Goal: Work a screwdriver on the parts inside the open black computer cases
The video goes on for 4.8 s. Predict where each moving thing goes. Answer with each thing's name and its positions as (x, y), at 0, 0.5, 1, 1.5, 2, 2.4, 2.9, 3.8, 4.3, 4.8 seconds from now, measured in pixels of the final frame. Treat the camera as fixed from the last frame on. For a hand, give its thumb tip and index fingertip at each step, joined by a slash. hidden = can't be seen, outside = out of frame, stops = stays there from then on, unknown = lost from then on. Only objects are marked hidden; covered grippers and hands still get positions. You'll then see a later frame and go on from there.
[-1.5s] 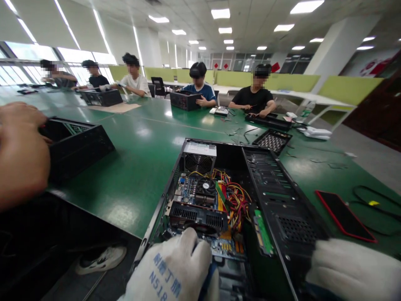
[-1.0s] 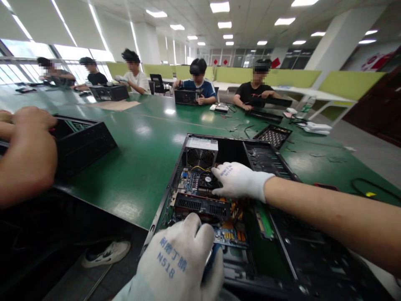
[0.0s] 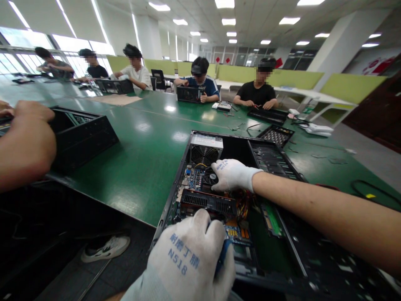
small black CPU cooler fan: (212, 178) (212, 178) (212, 179) (213, 179) (228, 163) stops
left hand: (222, 242)/(216, 246) (222, 242)/(217, 245) (221, 244)/(217, 245) (221, 242)/(217, 245) (220, 240)/(216, 248) (219, 240)/(215, 247) (228, 236)/(225, 235) (215, 189)/(216, 179) stops
right hand: (213, 187)/(215, 173) (213, 188)/(213, 172) (214, 188)/(214, 172) (216, 189)/(213, 170) (231, 170)/(233, 159) (229, 163)/(230, 157) (253, 167)/(250, 162) (280, 175)/(266, 170) (279, 179)/(266, 173) (280, 179)/(266, 172)

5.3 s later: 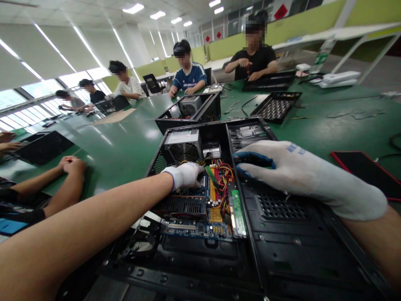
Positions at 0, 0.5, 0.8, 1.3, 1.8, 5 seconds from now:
black computer case with blue motherboard: (223, 207) (223, 207) (223, 207) (223, 207) (223, 207) (80, 173)
left hand: (198, 186)/(201, 177) (198, 185)/(202, 176) (198, 186)/(202, 177) (199, 186)/(201, 176) (198, 186)/(201, 176) (161, 218)/(166, 222)
right hand: (238, 167)/(233, 162) (239, 167)/(234, 162) (240, 168)/(234, 164) (241, 169)/(236, 164) (239, 168)/(234, 164) (121, 147)/(134, 138)

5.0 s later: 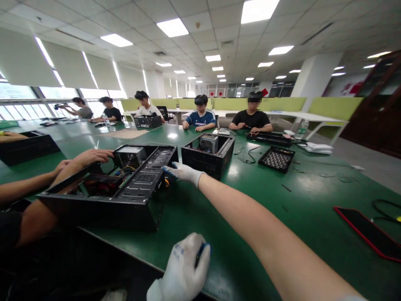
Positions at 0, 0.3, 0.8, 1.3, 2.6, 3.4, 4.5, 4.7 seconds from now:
black computer case with blue motherboard: (113, 186) (106, 168) stops
black computer case with dark motherboard: (209, 154) (207, 154) (200, 157) (208, 173) (259, 243) (262, 248) stops
dark blue CPU cooler fan: hidden hidden hidden hidden (238, 219) (248, 211) (266, 207) (268, 206)
left hand: (207, 252)/(208, 258) (198, 241)/(198, 248) (199, 242)/(199, 249) (199, 242)/(199, 247) (207, 260)/(196, 275) (206, 260)/(197, 274) (243, 224)/(244, 212) (245, 223)/(245, 212)
right hand: (161, 168)/(168, 161) (201, 161)/(202, 155) (206, 162)/(207, 157) (219, 178)/(220, 174) (287, 272)/(275, 255) (257, 227)/(256, 224) (270, 205)/(266, 201) (271, 206)/(266, 199)

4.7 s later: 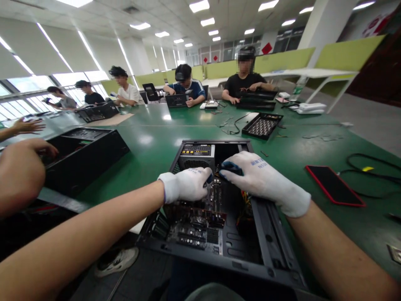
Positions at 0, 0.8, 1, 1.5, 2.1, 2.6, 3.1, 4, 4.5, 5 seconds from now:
black computer case with dark motherboard: (216, 207) (216, 207) (216, 207) (216, 207) (216, 207) (216, 207) (216, 207) (173, 189) (111, 167) (65, 162)
black computer case with green motherboard and red card: (177, 100) (177, 100) (177, 100) (177, 100) (177, 100) (177, 100) (177, 100) (177, 100) (177, 100) (190, 121)
left hand: (204, 189)/(208, 180) (201, 189)/(203, 183) (201, 190)/(203, 184) (201, 191)/(202, 186) (199, 192)/(201, 186) (201, 195)/(204, 185) (200, 200)/(206, 186) (162, 226)/(160, 235) (158, 206)/(162, 206) (153, 195)/(153, 189)
right hand: (222, 172)/(224, 166) (223, 175)/(225, 168) (223, 175)/(226, 168) (224, 175)/(226, 170) (223, 175)/(226, 170) (223, 175)/(226, 169) (224, 172)/(226, 168) (215, 170)/(218, 157) (142, 153)/(145, 149) (190, 127)/(192, 121)

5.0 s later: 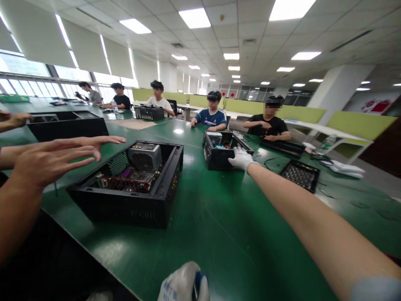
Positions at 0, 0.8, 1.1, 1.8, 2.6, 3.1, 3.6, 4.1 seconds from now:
black computer case with green motherboard and red card: (226, 150) (235, 168) (260, 208) outside outside stops
turquoise CPU cooler fan: (221, 148) (221, 148) (221, 148) (221, 148) (238, 238) (249, 236) (239, 237) (262, 236)
small square CPU chips: hidden hidden (196, 286) outside outside stops
left hand: (202, 257)/(200, 243) (208, 267)/(204, 252) (204, 271)/(202, 276) outside outside outside outside outside
right hand: (228, 158)/(231, 152) (232, 171)/(235, 165) (251, 218)/(253, 210) unknown

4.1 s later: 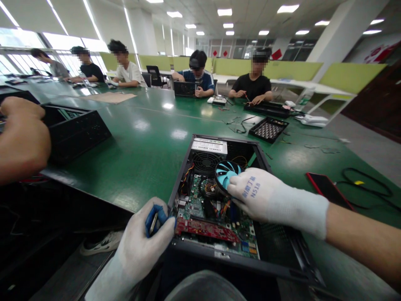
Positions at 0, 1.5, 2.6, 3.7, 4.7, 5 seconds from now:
turquoise CPU cooler fan: (228, 176) (232, 167) stops
right hand: (236, 198)/(236, 198) (235, 175)/(238, 171) (245, 159)/(246, 161) (243, 164)/(245, 164) stops

